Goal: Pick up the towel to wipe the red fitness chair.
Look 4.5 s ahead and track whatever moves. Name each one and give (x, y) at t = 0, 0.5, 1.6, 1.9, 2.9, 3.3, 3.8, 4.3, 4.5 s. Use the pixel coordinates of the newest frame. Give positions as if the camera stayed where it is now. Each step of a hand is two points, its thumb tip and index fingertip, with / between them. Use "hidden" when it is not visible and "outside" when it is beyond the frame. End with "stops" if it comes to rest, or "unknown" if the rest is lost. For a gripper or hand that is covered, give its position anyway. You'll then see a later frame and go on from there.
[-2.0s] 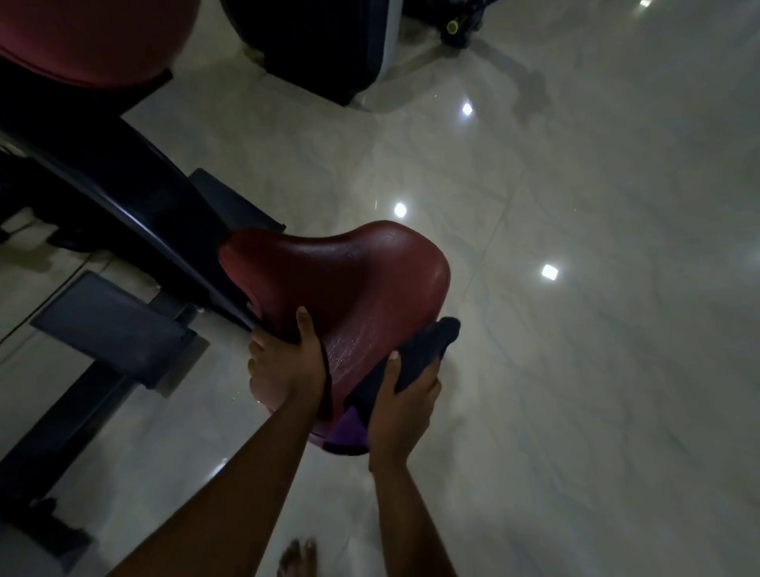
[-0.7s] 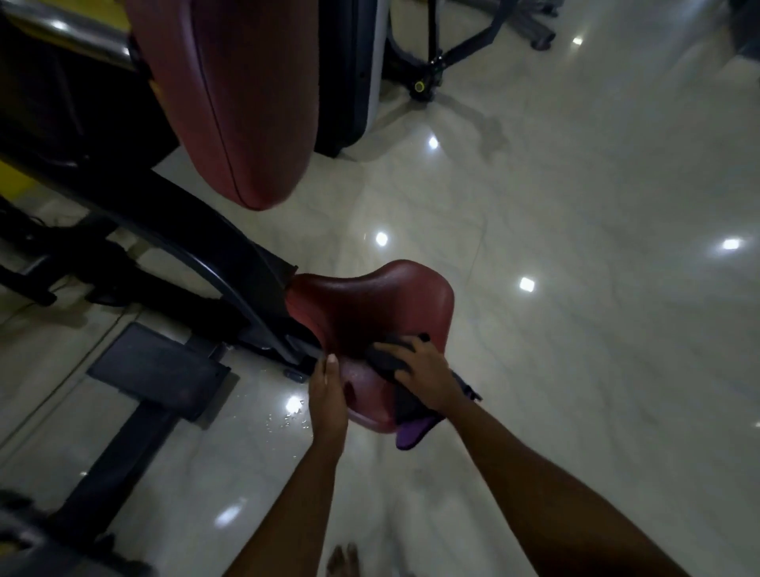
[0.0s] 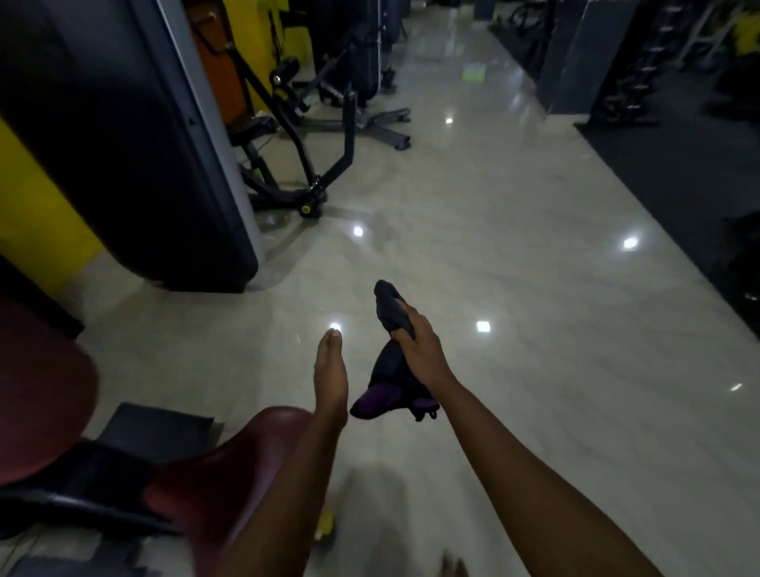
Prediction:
dark navy and purple towel: (395, 359) (472, 205) (494, 64) (490, 45) (484, 19) (481, 11) (473, 5) outside outside
left hand: (341, 324)/(337, 320) (422, 180)/(411, 183) (473, 41)/(469, 45) (471, 27)/(467, 34) (470, 4)/(467, 7) outside/(465, 1) outside outside outside
right hand: (403, 321)/(403, 293) (478, 174)/(476, 159) (499, 43)/(500, 37) (496, 29)/(496, 24) (486, 9)/(487, 6) (483, 2)/outside outside outside outside

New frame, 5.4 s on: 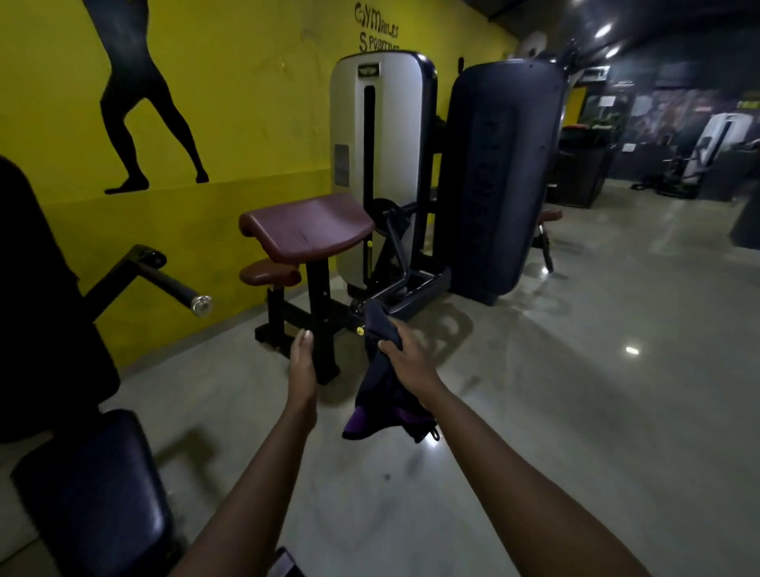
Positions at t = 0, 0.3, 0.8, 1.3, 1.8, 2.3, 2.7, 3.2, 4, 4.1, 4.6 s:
dark navy and purple towel: (384, 381) (368, 298) (322, 238) (292, 240) (289, 214) (289, 212) (303, 235) (323, 229) (318, 213) (321, 221) (342, 226)
left hand: (309, 330)/(304, 325) (313, 269)/(307, 271) (287, 227)/(280, 231) (258, 238)/(255, 243) (263, 233)/(257, 241) (266, 229)/(258, 239) (270, 232)/(261, 239) (298, 229)/(282, 226) (297, 235)/(281, 226) (297, 235)/(281, 227) (316, 224)/(303, 220)
right hand: (379, 335)/(382, 314) (365, 271)/(367, 260) (319, 222)/(320, 213) (276, 245)/(267, 235) (273, 214)/(263, 206) (271, 210)/(266, 205) (289, 238)/(282, 229) (311, 231)/(303, 217) (305, 211)/(303, 200) (308, 218)/(308, 206) (333, 223)/(325, 214)

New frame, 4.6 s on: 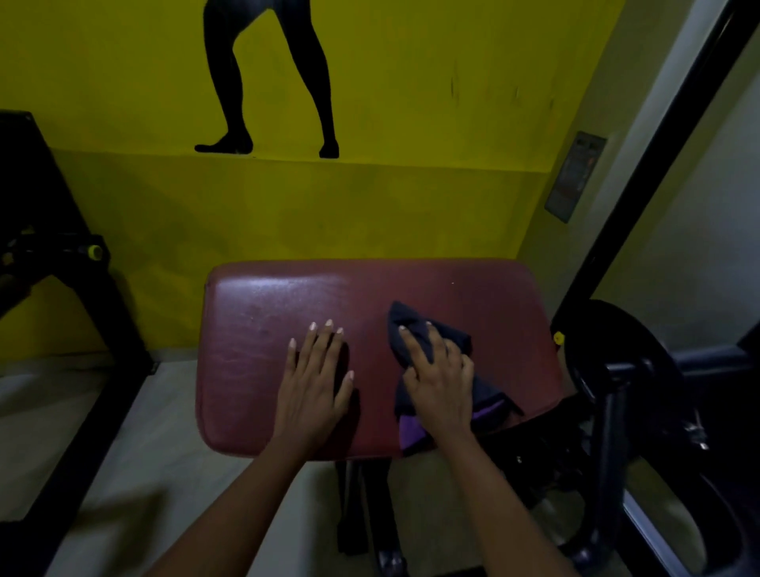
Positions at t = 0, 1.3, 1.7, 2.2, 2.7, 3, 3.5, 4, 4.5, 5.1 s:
dark navy and purple towel: (442, 381) (503, 383) (509, 314) (530, 310) (542, 404) (521, 420) (377, 463) (353, 469) outside (374, 479)
left hand: (352, 364)/(338, 332) (430, 357)/(410, 328) (461, 349)/(447, 311) (461, 352)/(448, 313) (460, 353)/(448, 312) (455, 361)/(443, 324) (330, 405)/(335, 367) (320, 406)/(336, 371) (265, 523)/(291, 509) (336, 451)/(340, 449)
right hand: (420, 363)/(414, 327) (476, 375)/(462, 337) (472, 304)/(464, 273) (523, 295)/(531, 267) (549, 380)/(564, 369) (533, 399)/(565, 400) (391, 436)/(427, 434) (362, 435)/(401, 429) (288, 537)/(294, 484) (354, 415)/(328, 384)

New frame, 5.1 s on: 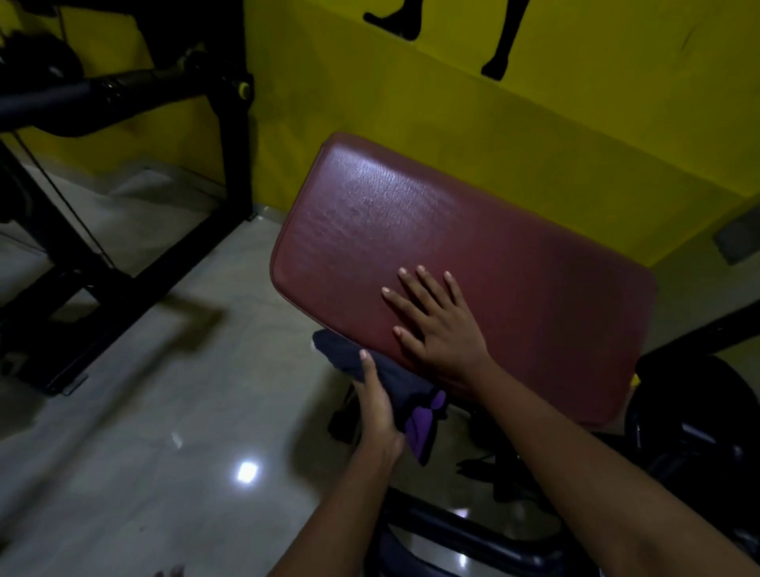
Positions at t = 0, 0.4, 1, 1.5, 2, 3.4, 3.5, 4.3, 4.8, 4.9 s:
dark navy and purple towel: (389, 383) (302, 331) (268, 291) (305, 197) (268, 258) (373, 92) (384, 97) (476, 118) (551, 173) (553, 177)
left hand: (370, 341)/(371, 345) (284, 277)/(284, 283) (269, 231)/(268, 224) (327, 130)/(329, 137) (284, 205)/(291, 202) (381, 45)/(391, 63) (390, 52)/(397, 66) (493, 90)/(499, 100) (585, 156)/(598, 166) (592, 164)/(608, 176)
right hand: (398, 323)/(389, 285) (400, 322)/(390, 284) (338, 206)/(366, 183) (341, 207)/(368, 180) (339, 204)/(367, 178) (381, 65)/(403, 65) (397, 71)/(417, 73) (494, 110)/(505, 106) (566, 167)/(582, 174) (570, 172)/(586, 177)

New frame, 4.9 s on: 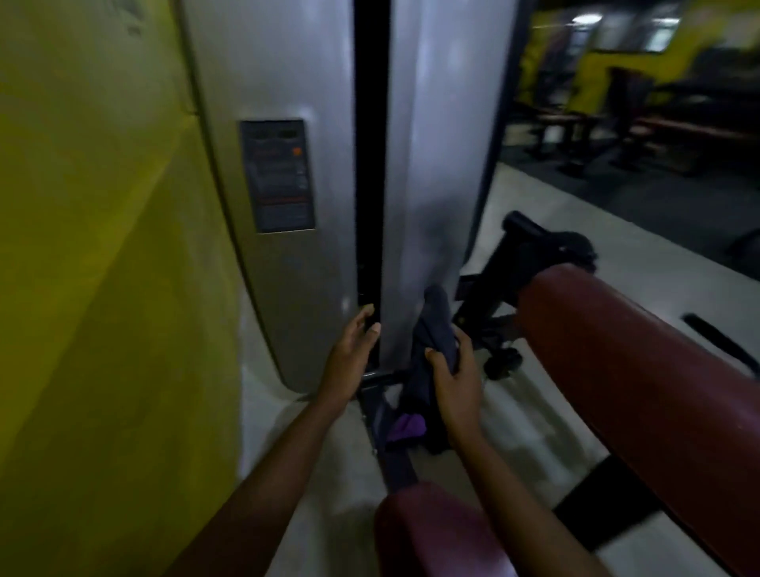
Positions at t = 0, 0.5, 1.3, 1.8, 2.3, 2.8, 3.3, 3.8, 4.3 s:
dark navy and purple towel: (427, 372) (562, 400) (605, 348) (615, 382) (681, 400) (671, 458) outside outside outside
left hand: (386, 321)/(378, 303) (537, 365)/(569, 304) (544, 344)/(602, 295) (559, 345)/(618, 306) (635, 360)/(687, 343) (625, 370)/(709, 340) (722, 456)/outside (720, 470)/outside (755, 492)/outside
right hand: (433, 346)/(446, 323) (577, 387)/(624, 382) (601, 328)/(650, 317) (617, 371)/(657, 357) (663, 352)/(702, 352) (664, 420)/(714, 427) outside outside outside

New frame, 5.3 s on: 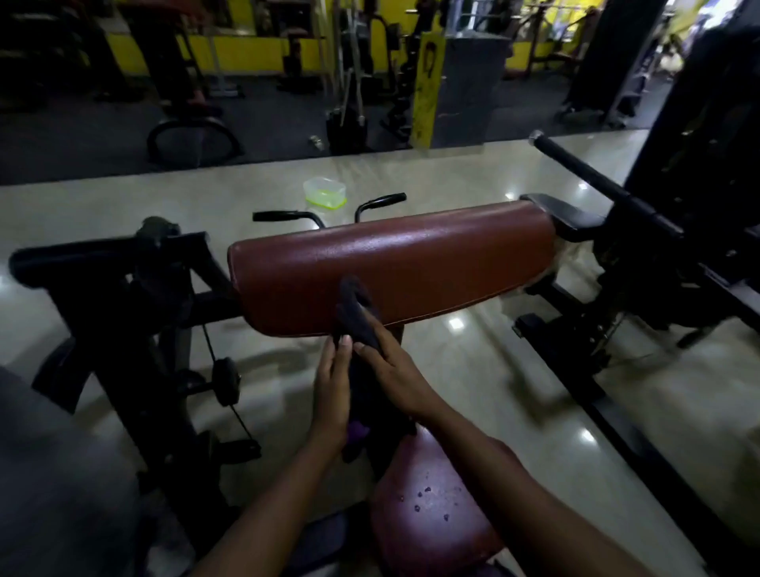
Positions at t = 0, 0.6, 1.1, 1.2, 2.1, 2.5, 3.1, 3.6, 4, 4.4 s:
dark navy and purple towel: (360, 369) (412, 340) (320, 347) (324, 345) (233, 294) (308, 296) (341, 274) (299, 278) (379, 305) (445, 340)
left hand: (355, 335)/(355, 327) (382, 328)/(379, 332) (287, 335)/(281, 342) (297, 337)/(289, 345) (213, 258)/(206, 266) (326, 263)/(285, 263) (381, 230)/(354, 224) (342, 230)/(305, 227) (369, 262)/(346, 257) (415, 315)/(416, 304)
right hand: (356, 343)/(355, 305) (405, 289)/(372, 271) (401, 290)/(371, 272) (400, 288)/(370, 269) (303, 273)/(297, 236) (361, 251)/(352, 227) (410, 251)/(397, 225) (409, 252)/(395, 225) (416, 266)/(395, 234) (434, 337)/(404, 297)

